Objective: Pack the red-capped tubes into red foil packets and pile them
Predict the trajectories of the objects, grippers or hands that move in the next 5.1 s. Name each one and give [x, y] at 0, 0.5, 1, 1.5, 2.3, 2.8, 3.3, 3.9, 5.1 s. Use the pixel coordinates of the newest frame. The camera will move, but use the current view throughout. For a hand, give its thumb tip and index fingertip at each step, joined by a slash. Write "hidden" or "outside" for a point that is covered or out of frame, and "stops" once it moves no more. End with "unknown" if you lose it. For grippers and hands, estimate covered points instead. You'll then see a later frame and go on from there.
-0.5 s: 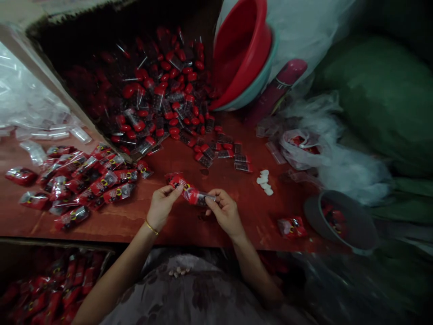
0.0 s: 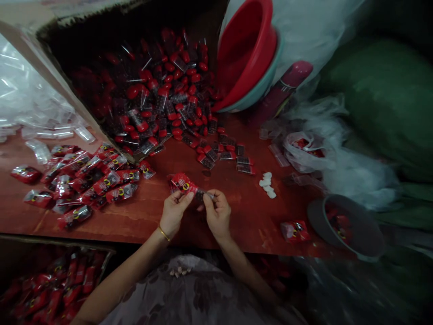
red foil packet: [184, 185] [179, 181] [184, 182] [185, 183] [176, 175] [181, 179] [182, 182] [183, 185] [176, 189]
red-capped tube: [199, 194] [193, 194] [195, 193] [196, 194] [199, 197] [197, 199] [197, 200] [199, 196] [188, 197]
left hand: [194, 193]/[192, 192] [188, 186]/[189, 189] [191, 192]/[194, 195] [186, 186]/[188, 189] [177, 175]/[175, 181] [181, 179]/[178, 186] [179, 178]/[179, 185] [188, 187]/[187, 187] [188, 190]/[191, 190]
right hand: [205, 195]/[206, 196] [194, 198]/[197, 200] [197, 197]/[194, 199] [198, 195]/[195, 198] [204, 205]/[201, 194] [205, 209]/[198, 203] [205, 210]/[199, 203] [203, 206]/[197, 198] [191, 205]/[191, 192]

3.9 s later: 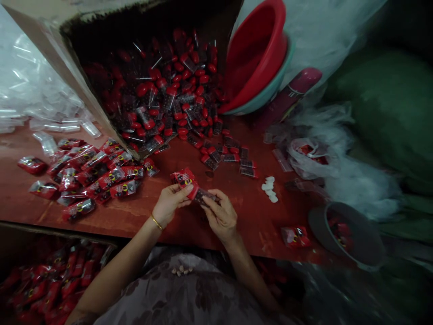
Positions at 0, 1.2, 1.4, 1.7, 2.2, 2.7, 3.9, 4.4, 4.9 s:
red foil packet: [188, 183] [181, 187] [183, 187] [164, 180] [119, 192] [128, 203] stops
red-capped tube: [204, 196] [193, 196] hidden hidden hidden hidden hidden hidden hidden
red foil packet: hidden hidden hidden hidden [180, 183] [186, 183] [186, 183] [193, 186] [192, 187]
red-capped tube: hidden hidden hidden hidden hidden [219, 182] [220, 181] [210, 207] [209, 200]
left hand: [193, 186]/[191, 186] [193, 189]/[195, 189] [194, 196]/[193, 195] [178, 191]/[177, 190] [151, 169]/[154, 165] [186, 188]/[187, 182] [188, 182]/[182, 186] [193, 183]/[190, 188] [201, 193]/[197, 190]
right hand: [206, 205]/[202, 197] [194, 204]/[195, 191] [190, 198]/[190, 189] [171, 191]/[172, 183] [212, 177]/[208, 167] [203, 194]/[201, 186] [217, 184]/[222, 177] [209, 209]/[209, 207] [204, 200]/[205, 199]

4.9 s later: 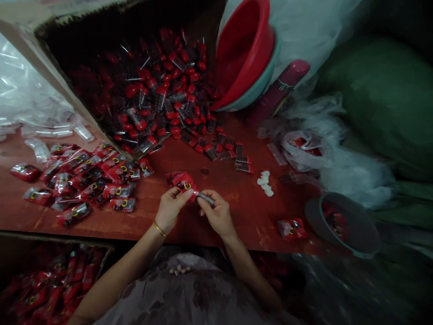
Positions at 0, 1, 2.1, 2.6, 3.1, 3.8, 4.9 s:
red foil packet: [186, 186] [192, 195] [186, 187] [114, 173] [120, 172] [129, 171] [129, 171]
red foil packet: hidden [176, 183] [176, 183] [176, 183] [176, 183] [182, 178] [194, 168]
red-capped tube: hidden hidden hidden hidden [240, 156] [220, 172] [219, 173]
left hand: [194, 191]/[190, 188] [200, 212]/[195, 209] [192, 196]/[198, 196] [137, 181]/[138, 183] unknown
right hand: [198, 198]/[199, 197] [206, 190]/[206, 187] [198, 199]/[195, 207] [194, 198]/[190, 202] [234, 167]/[238, 160] [197, 190]/[195, 183] [199, 170]/[194, 182]

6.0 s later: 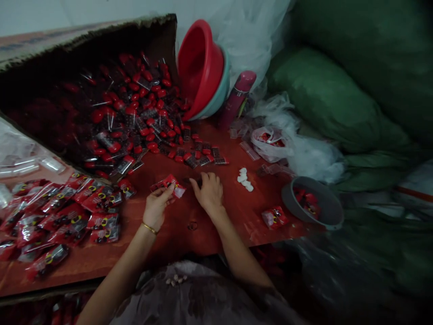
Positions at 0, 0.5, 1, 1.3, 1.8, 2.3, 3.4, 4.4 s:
red foil packet: [175, 187] [177, 188] [181, 189] [183, 193] [182, 188] [181, 184] [178, 186] [173, 194]
red-capped tube: hidden [198, 188] [204, 204] [198, 205] [199, 198] [196, 195] [187, 201] [187, 201]
left hand: [176, 186]/[170, 191] [177, 189]/[171, 192] [180, 190]/[177, 194] [182, 193]/[180, 195] [190, 198]/[186, 194] [186, 196]/[185, 196] stops
right hand: [193, 181]/[197, 177] [200, 192]/[204, 187] [209, 204]/[207, 203] [203, 202]/[201, 203] [202, 199]/[201, 199] [197, 200]/[197, 200] [193, 201]/[189, 203] [186, 204]/[182, 201]

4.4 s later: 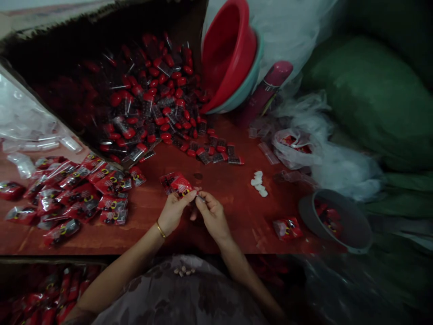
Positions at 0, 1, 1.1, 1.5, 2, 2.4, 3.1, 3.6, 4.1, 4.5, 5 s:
red foil packet: [183, 187] [145, 191] stops
red foil packet: [168, 181] [168, 181] [168, 181] [178, 181] [187, 177] [192, 183] [184, 180] [195, 187] [200, 192] stops
red-capped tube: hidden hidden hidden [214, 180] [215, 175] [215, 175] [214, 176] [214, 207] [215, 211] [214, 211] [212, 210]
left hand: [195, 191]/[198, 190] [156, 193]/[167, 197] [165, 194]/[174, 199] [181, 194]/[182, 184] [189, 180]/[191, 181] [191, 187]/[190, 196] [183, 179]/[181, 182] [193, 185]/[188, 186] [194, 187]/[193, 189] stops
right hand: [196, 199]/[191, 196] [202, 173]/[197, 163] [199, 179]/[196, 169] [185, 183]/[182, 179] [195, 186]/[193, 174] [194, 188]/[192, 199] [217, 183]/[216, 174] [211, 211]/[208, 206] [211, 212]/[208, 211] [211, 213]/[207, 211] [209, 212]/[205, 210]

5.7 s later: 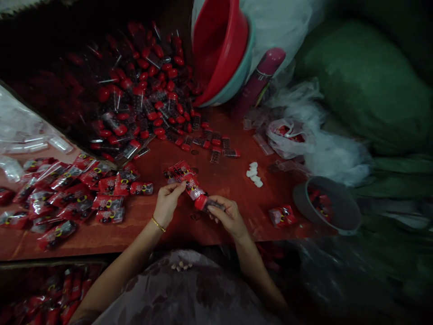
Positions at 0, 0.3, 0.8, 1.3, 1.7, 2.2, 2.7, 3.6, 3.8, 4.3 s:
red foil packet: [193, 188] [194, 186] [193, 184] [191, 178] [185, 183] [191, 184] [190, 181] [129, 177] stops
red-capped tube: [210, 204] [208, 201] [209, 196] [207, 194] [202, 198] [205, 194] [203, 190] hidden hidden hidden
left hand: [188, 183]/[188, 186] [192, 186]/[193, 188] [202, 195]/[198, 190] [198, 189]/[202, 192] [196, 189]/[200, 192] [204, 193]/[202, 202] [200, 190]/[199, 201] [143, 172]/[152, 171] [181, 177]/[180, 167] [182, 178]/[174, 166]
right hand: [208, 207]/[204, 204] [208, 203]/[203, 203] [206, 199]/[203, 199] [202, 197]/[198, 198] [199, 201]/[195, 200] [204, 195]/[199, 197] [200, 195]/[199, 197] [206, 170]/[205, 160] [194, 175]/[192, 166] [191, 176]/[186, 172]

